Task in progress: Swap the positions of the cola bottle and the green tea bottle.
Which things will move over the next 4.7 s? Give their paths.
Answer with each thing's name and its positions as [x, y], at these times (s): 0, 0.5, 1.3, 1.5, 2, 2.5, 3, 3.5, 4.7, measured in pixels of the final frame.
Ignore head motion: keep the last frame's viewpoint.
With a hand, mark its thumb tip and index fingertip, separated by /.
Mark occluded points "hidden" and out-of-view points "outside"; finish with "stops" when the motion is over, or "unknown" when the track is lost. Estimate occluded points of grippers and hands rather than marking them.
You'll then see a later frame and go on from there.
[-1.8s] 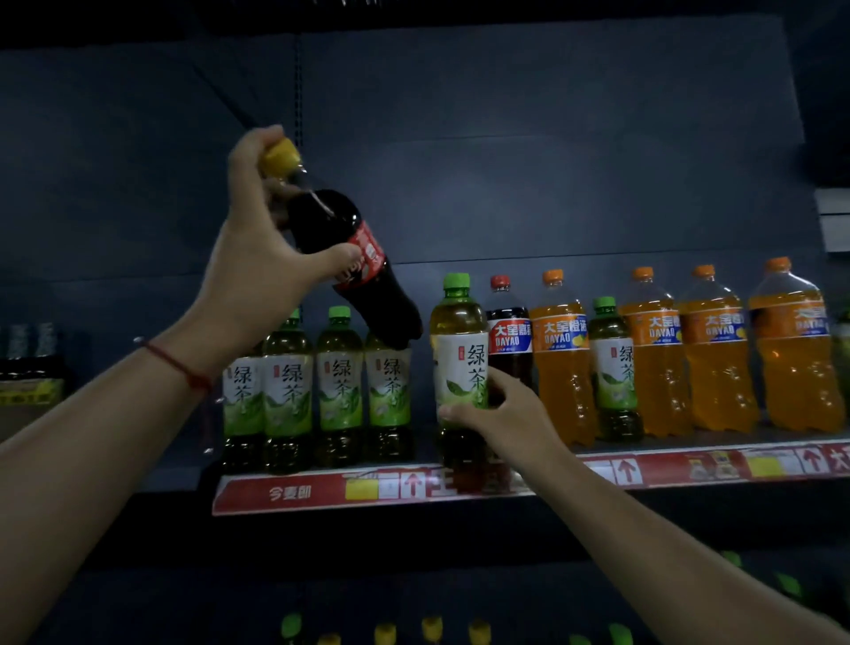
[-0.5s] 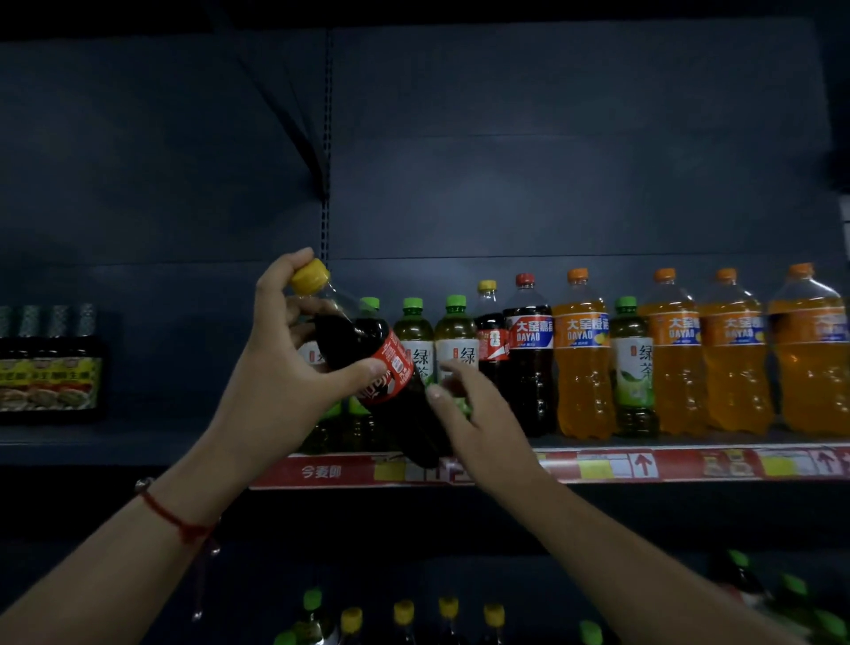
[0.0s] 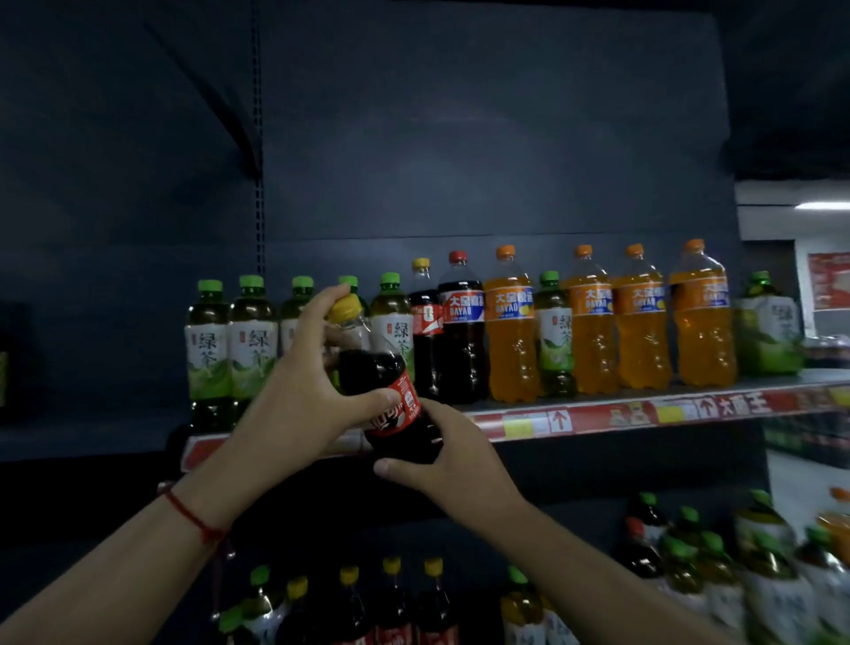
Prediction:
yellow-capped cola bottle: [385, 390] [479, 542] [498, 637] [494, 634] [493, 638] [490, 624] stops
green tea bottle: [522, 614] [522, 614] [522, 614] [522, 614] [522, 614] [539, 611] [572, 632] [505, 616] [499, 327]
left hand: [401, 401]/[354, 285] [500, 541]/[460, 426] [495, 643]/[491, 553] [487, 636]/[482, 548] [486, 638]/[480, 549] [490, 632]/[481, 543] outside/[541, 575] [484, 490]/[457, 449] [445, 314]/[432, 265]
right hand: [376, 465]/[391, 405] [463, 610]/[469, 559] outside/[494, 638] outside [509, 591]/[503, 543] [526, 600]/[514, 576] [522, 571]/[507, 543] [457, 618]/[464, 556] [463, 378]/[473, 366]

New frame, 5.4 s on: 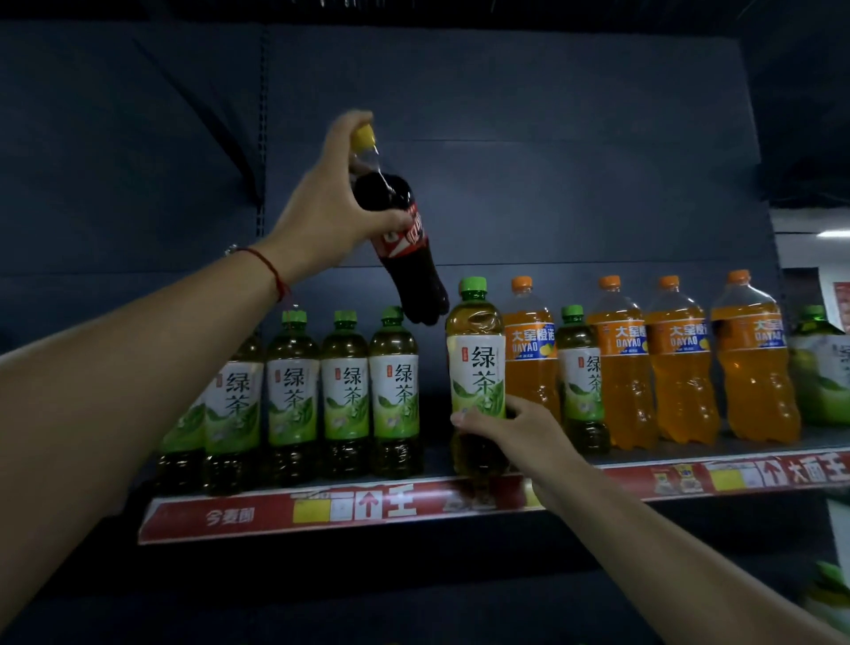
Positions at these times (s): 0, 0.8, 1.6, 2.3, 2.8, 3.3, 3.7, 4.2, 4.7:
green tea bottle: [477, 376] [444, 382] [437, 404] stops
yellow-capped cola bottle: [398, 233] [306, 286] [452, 401] outside outside outside outside outside outside
left hand: [407, 220]/[373, 122] [308, 268]/[221, 169] [470, 392]/[386, 252] outside/[583, 550] outside/[561, 610] outside/[546, 619] outside/[540, 615] outside/[530, 632] outside
right hand: [453, 417]/[463, 404] [427, 436]/[445, 411] [470, 515]/[485, 423] outside outside outside outside outside/[579, 641] outside/[588, 636]

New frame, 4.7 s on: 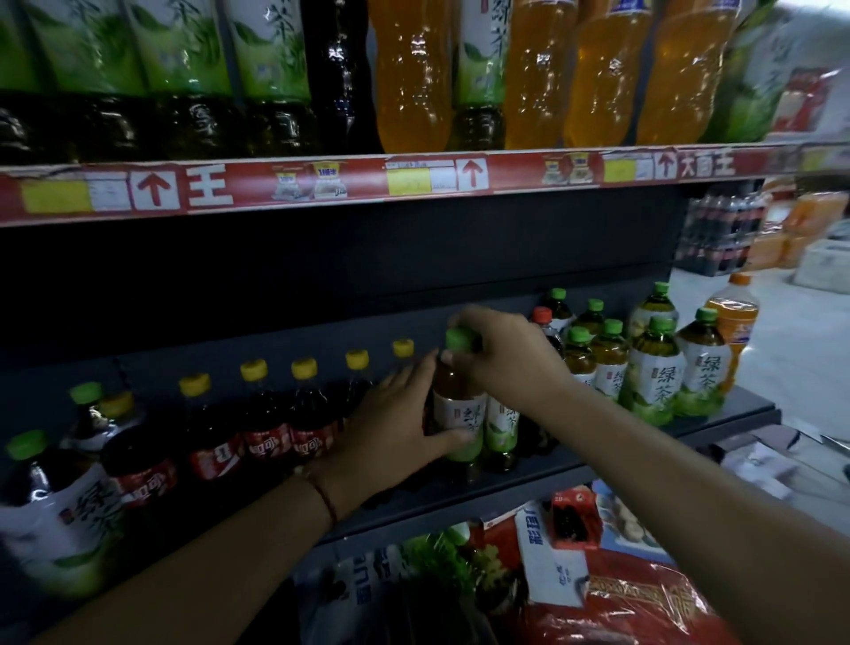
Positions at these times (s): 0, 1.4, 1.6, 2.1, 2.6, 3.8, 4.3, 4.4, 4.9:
green tea bottle: [460, 406] outside outside outside [366, 34] outside stops
red-capped Dayao cola bottle: [341, 66] [341, 66] [341, 66] [347, 64] outside outside [401, 312] [418, 358] [450, 443]
left hand: [473, 429]/[452, 352] outside outside outside outside unknown
right hand: [443, 351]/[450, 326] [321, 46]/[358, 32] outside [378, 26]/[396, 14] [325, 62]/[354, 56] outside [511, 362]/[470, 337] [512, 419]/[480, 385] [490, 536]/[506, 463]

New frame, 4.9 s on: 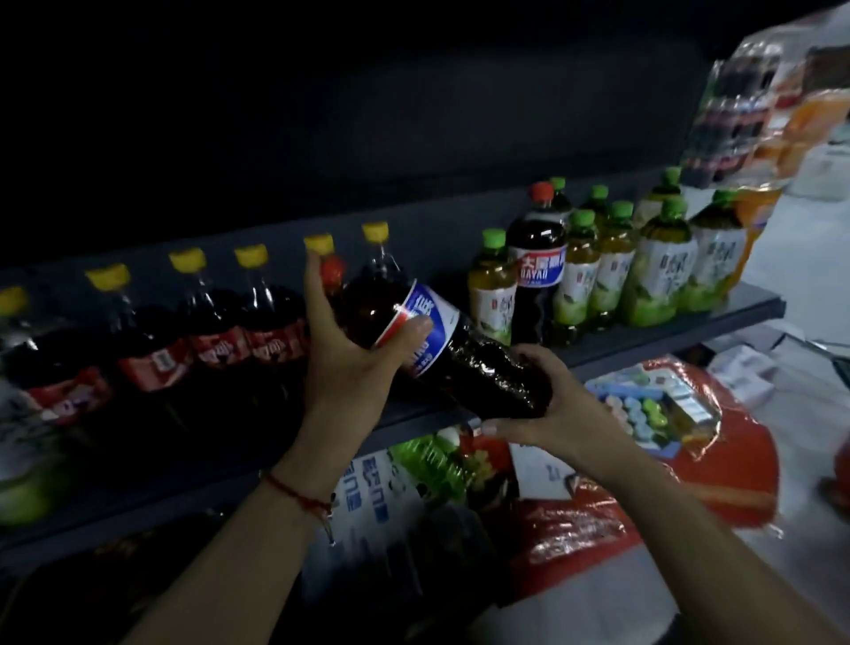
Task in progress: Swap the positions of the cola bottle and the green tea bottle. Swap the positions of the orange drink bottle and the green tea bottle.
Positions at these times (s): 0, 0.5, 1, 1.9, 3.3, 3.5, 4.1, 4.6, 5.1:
red-capped Dayao cola bottle: [436, 339] [468, 321] [471, 312] [448, 293] [439, 256] stops
green tea bottle: [493, 293] [493, 293] [493, 293] [500, 301] hidden hidden hidden outside outside
left hand: [429, 323]/[321, 238] [492, 370]/[426, 258] [478, 349]/[428, 262] [454, 325]/[445, 231] outside unknown
right hand: [484, 433]/[502, 355] [451, 422]/[471, 361] [442, 390]/[469, 335] [479, 263]/[484, 203] [382, 35]/outside outside outside outside outside

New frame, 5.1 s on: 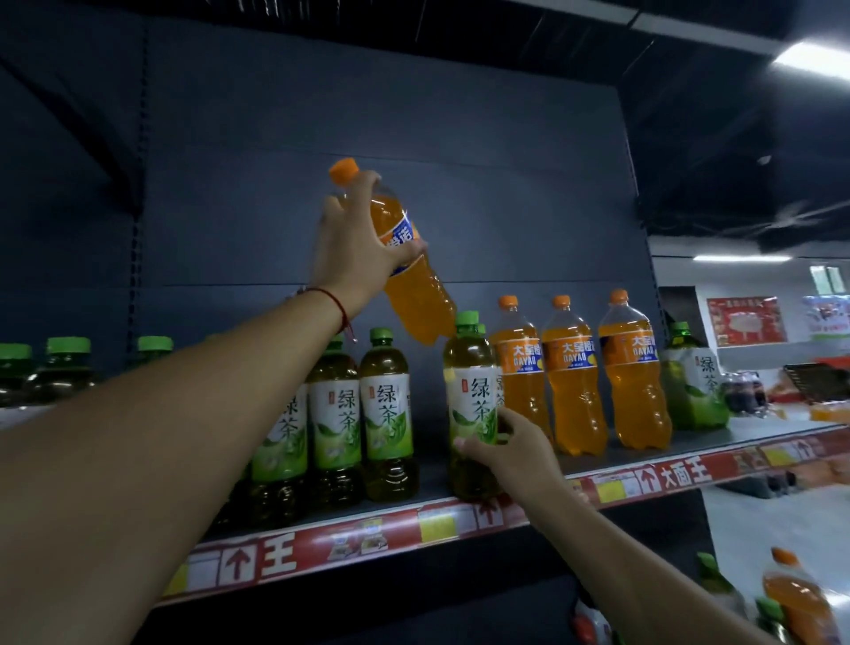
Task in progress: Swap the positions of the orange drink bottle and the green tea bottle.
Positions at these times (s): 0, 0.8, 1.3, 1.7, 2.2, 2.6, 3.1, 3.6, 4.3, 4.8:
green tea bottle: [473, 403] [437, 409] stops
orange Dayao soda bottle: [398, 255] [308, 323] [448, 633] outside outside outside outside outside outside outside
left hand: [426, 239]/[380, 180] [301, 275]/[232, 254] [434, 518]/[353, 465] outside/[516, 633] outside outside/[588, 603] outside/[552, 619] outside/[563, 630] outside/[597, 611] outside/[622, 638]
right hand: [455, 440]/[472, 416] [440, 325]/[440, 330] [594, 560]/[582, 523] outside outside outside outside outside outside/[613, 624] outside

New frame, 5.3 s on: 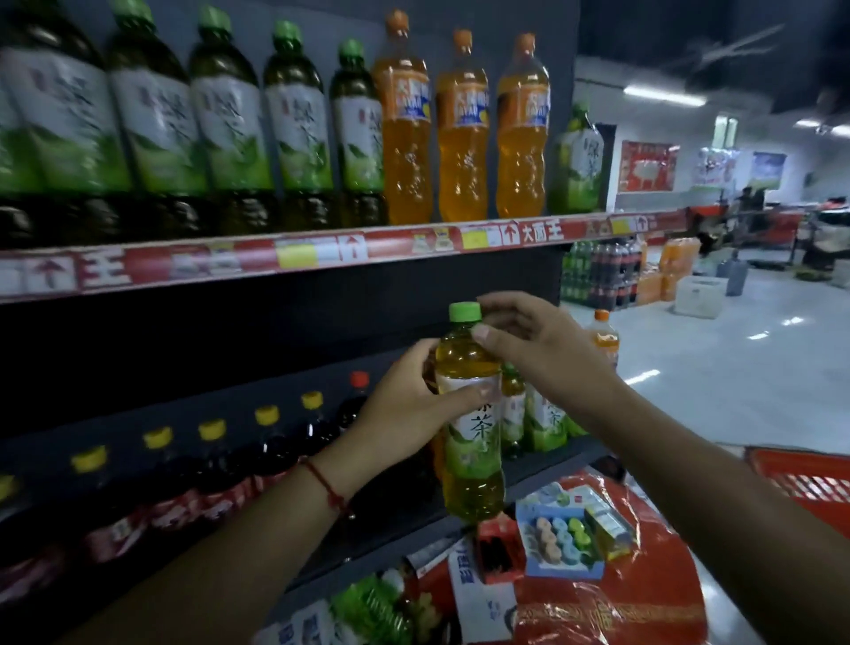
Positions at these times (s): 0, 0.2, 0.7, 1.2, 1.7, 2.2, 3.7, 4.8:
green tea bottle: [469, 412] [424, 338] [342, 130] [344, 130] [338, 131] [336, 128] hidden hidden
orange Dayao soda bottle: [404, 120] [404, 120] [404, 120] [404, 120] [404, 120] [402, 129] [472, 359] [586, 438]
left hand: [494, 387]/[471, 352] [435, 299]/[417, 279] [359, 79]/[337, 64] [371, 124]/[318, 41] [358, 150]/[326, 61] [371, 205]/[360, 121] [488, 351]/[459, 332] [536, 395]/[493, 353]
right hand: [474, 328]/[472, 301] [428, 341]/[430, 307] [339, 192]/[352, 153] [337, 175]/[351, 144] [340, 195]/[356, 153] [389, 179]/[419, 148] [492, 432]/[519, 350] [558, 455]/[581, 444]

